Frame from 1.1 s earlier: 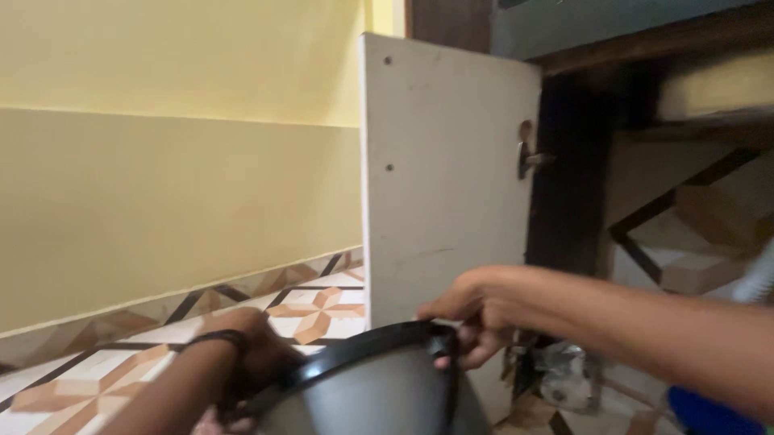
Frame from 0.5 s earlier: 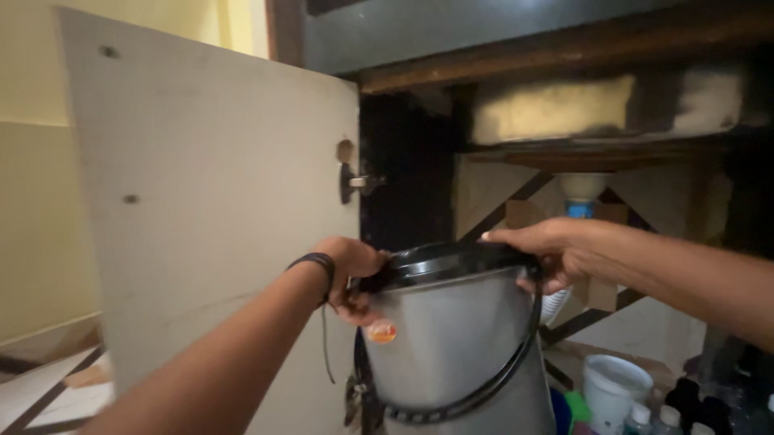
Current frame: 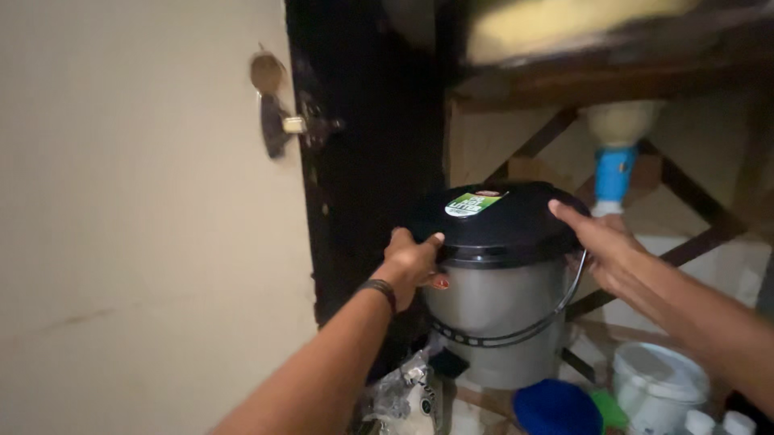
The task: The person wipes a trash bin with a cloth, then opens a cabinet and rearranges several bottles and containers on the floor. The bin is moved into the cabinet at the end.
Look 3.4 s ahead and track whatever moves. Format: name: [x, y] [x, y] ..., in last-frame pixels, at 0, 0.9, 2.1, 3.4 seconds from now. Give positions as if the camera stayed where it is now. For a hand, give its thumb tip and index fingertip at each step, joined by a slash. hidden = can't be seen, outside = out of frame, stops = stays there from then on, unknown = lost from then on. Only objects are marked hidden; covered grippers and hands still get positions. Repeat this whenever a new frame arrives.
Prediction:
gray trash bin with black lid: [498, 284] [505, 301] [502, 321] [514, 316]
left hand: [439, 236]/[417, 241] [448, 264]/[429, 257] [460, 287]/[435, 279] [471, 370]/[459, 311]
right hand: [555, 209]/[562, 223] [549, 244]/[556, 253] [548, 278]/[551, 293] [547, 283]/[578, 280]

